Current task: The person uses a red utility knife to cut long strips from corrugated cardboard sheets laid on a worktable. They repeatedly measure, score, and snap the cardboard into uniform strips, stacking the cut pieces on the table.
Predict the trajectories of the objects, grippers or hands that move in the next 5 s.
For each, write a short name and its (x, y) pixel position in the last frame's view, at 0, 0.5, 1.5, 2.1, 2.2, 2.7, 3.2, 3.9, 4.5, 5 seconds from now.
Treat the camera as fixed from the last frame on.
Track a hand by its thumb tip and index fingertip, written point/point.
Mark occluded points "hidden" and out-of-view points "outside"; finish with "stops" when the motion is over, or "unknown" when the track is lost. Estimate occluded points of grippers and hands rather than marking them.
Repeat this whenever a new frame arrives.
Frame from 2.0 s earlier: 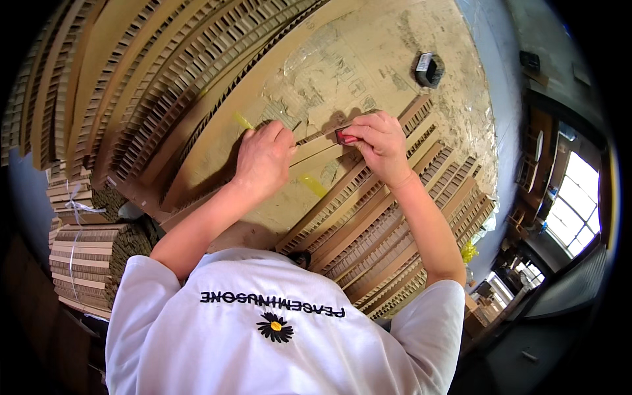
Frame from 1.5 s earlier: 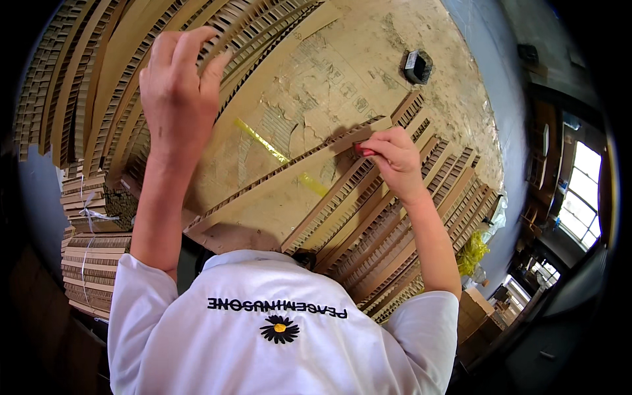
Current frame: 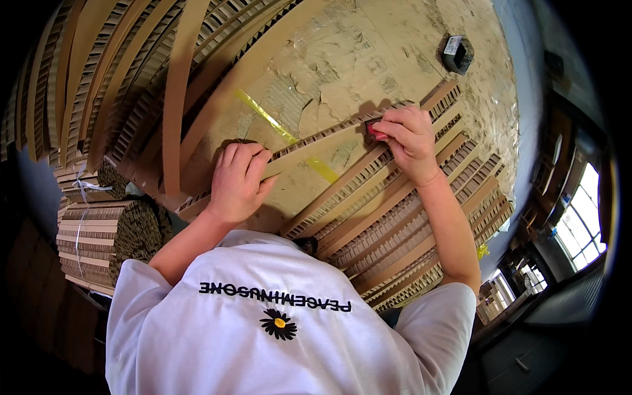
small red and black hand tool: (375, 130) (382, 131) (332, 234) (332, 207) (332, 199) (332, 206) (339, 204) (361, 184) (354, 159) (356, 176)
honeycomb cardboard strip: (178, 89) (178, 89) (178, 89) (178, 89) (178, 89) (178, 89) (178, 89) (178, 89) (178, 89) outside
honeycomb cardboard strip: (300, 154) (285, 145) (220, 54) (220, 54) (220, 54) (220, 54) (220, 54) (220, 54) (220, 54) (220, 7)
honeycomb cardboard strip: hidden hidden (375, 158) (349, 136) (345, 139) (323, 147) stops
honeycomb cardboard strip: hidden hidden (372, 157) (345, 137) (346, 139) (345, 151) (349, 139) (351, 134) (336, 138) (325, 142)
honeycomb cardboard strip: hidden hidden (380, 188) (351, 160) (351, 160) (350, 166) (357, 146) (343, 138) stops
left hand: (269, 176)/(269, 155) (257, 176)/(259, 159) (315, 195)/(318, 169) (277, 166)/(274, 150) (282, 173)/(280, 155) (279, 197)/(282, 190) (284, 192)/(288, 186) (289, 185)/(294, 174) (267, 153)/(274, 126) (220, 83)/(173, 38)
right hand: (379, 134)/(378, 127) (393, 132)/(393, 127) (337, 237)/(341, 229) (336, 211)/(337, 203) (338, 202)/(339, 195) (335, 209)/(337, 202) (345, 206)/(345, 200) (368, 186)/(366, 179) (360, 161)/(361, 150) (365, 178)/(365, 173)

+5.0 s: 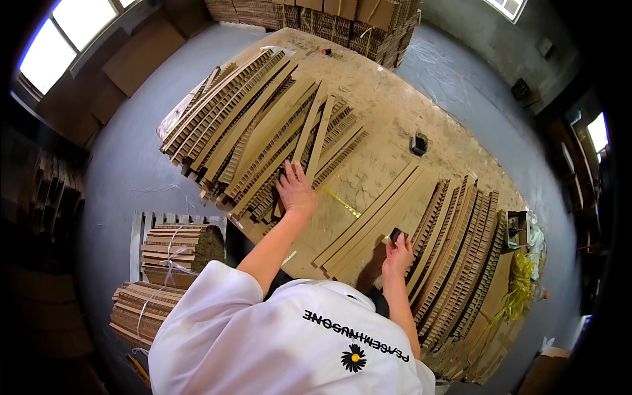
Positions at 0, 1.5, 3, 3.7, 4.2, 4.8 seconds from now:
small red and black hand tool: (397, 235) (432, 151) (380, 192) (378, 193) (378, 194) (389, 178)
honeycomb cardboard strip: (366, 214) (358, 197) (339, 204) (340, 199) (347, 196) (344, 181)
honeycomb cardboard strip: (373, 219) (360, 210) (348, 218) stops
honeycomb cardboard strip: (379, 225) (364, 217) (352, 222) stops
honeycomb cardboard strip: (386, 230) (370, 217) (353, 216) stops
left hand: (314, 191)/(295, 162) (343, 248)/(335, 216) (339, 235)/(333, 212) (337, 227)/(332, 208) (345, 209)/(343, 205) (338, 195)/(335, 193)
right hand: (402, 234)/(402, 232) (431, 150)/(434, 148) (385, 193)/(380, 188) (385, 195)/(379, 190) (384, 196)/(378, 191) (392, 185)/(389, 176)

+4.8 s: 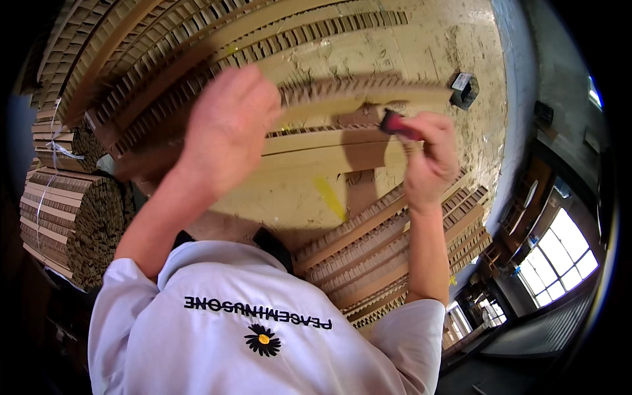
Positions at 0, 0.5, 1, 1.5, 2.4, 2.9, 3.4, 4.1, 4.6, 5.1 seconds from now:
small red and black hand tool: (397, 124) (357, 146) (357, 143) (356, 143) (365, 168) (358, 159) (356, 156) (356, 160) (353, 157) (389, 175)
honeycomb cardboard strip: (281, 160) (281, 160) (281, 160) (281, 160) (281, 160) (295, 157) (296, 158) (287, 161) (294, 153) (274, 19)
left hand: (269, 105)/(264, 100) (275, 137)/(272, 129) (277, 140)/(274, 134) (277, 140)/(276, 135) (260, 31)/(259, 17) (286, 155)/(286, 149) (286, 154)/(284, 150) (288, 160)/(286, 156) (287, 152)/(285, 148) (242, 14)/(238, 8)
right hand: (391, 137)/(400, 124) (365, 150)/(363, 141) (364, 148)/(361, 139) (364, 151)/(361, 141) (370, 172)/(370, 163) (365, 163)/(362, 156) (362, 164)/(361, 155) (365, 168)/(360, 158) (362, 162)/(359, 155) (389, 180)/(394, 175)

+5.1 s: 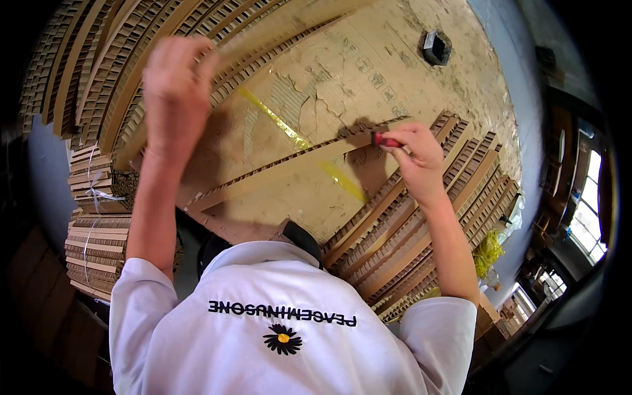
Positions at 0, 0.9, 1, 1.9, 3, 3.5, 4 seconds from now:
small red and black hand tool: (384, 140) (356, 144) (356, 145) (358, 148) (423, 286) (419, 249) (368, 181)
honeycomb cardboard strip: (291, 167) (298, 163) (298, 163) (298, 165) (215, 91) stops
bunch of honeycomb cardboard strips: (395, 217) (395, 217) (395, 217) (395, 217) (395, 217) (388, 213) (314, 140)
left hand: (212, 52)/(207, 48) (282, 179)/(282, 161) (282, 179)/(282, 160) (281, 183)/(284, 161) (336, 204)/(328, 179) (356, 199)/(357, 185) (261, 114)/(257, 97)
right hand: (387, 146)/(388, 138) (367, 149)/(362, 141) (367, 149)/(362, 141) (371, 151)/(361, 143) (425, 292)/(432, 287) (420, 251)/(425, 244) (369, 183)/(370, 176)

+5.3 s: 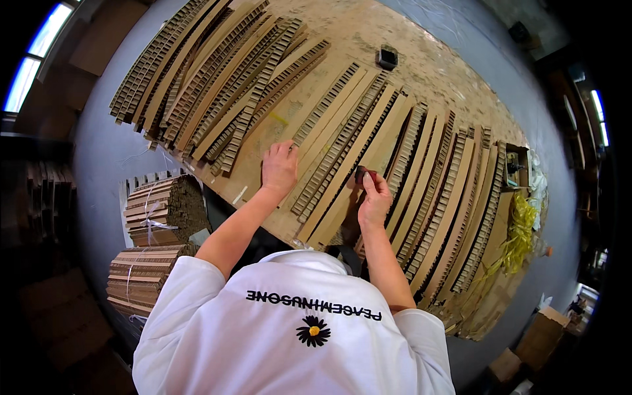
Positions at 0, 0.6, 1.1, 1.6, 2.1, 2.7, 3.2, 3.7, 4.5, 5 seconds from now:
small red and black hand tool: (363, 176) (361, 184) (359, 184) (362, 186) (368, 190) (368, 186) (382, 193) (370, 187) (367, 189) (363, 198)
left hand: (295, 159)/(296, 148) (298, 154)/(296, 145) (298, 150)/(298, 141) (332, 189)/(324, 176) (283, 153)/(280, 139) (319, 182)/(313, 170) (335, 206)/(334, 186) (262, 149)/(261, 129) (288, 166)/(289, 153) (325, 202)/(326, 194)
right hand: (366, 175)/(366, 171) (364, 184)/(364, 179) (362, 184)/(362, 180) (367, 187)/(366, 183) (373, 191)/(372, 187) (371, 185)/(371, 181) (385, 193)/(385, 189) (374, 187)/(375, 183) (370, 188)/(370, 186) (366, 197)/(366, 194)

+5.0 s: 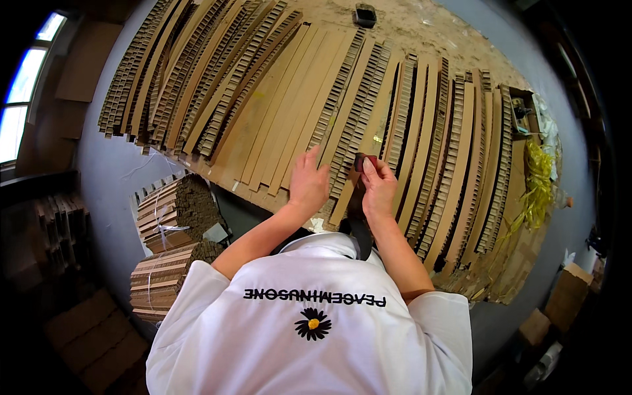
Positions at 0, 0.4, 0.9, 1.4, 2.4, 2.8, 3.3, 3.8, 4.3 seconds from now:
left hand: (324, 174)/(323, 165) (316, 160)/(316, 147) (319, 156)/(321, 144) (324, 160)/(327, 154) (326, 167)/(321, 159) (336, 170)/(327, 163) (342, 176)/(334, 172) (345, 174)/(336, 169) (347, 178)/(338, 168)

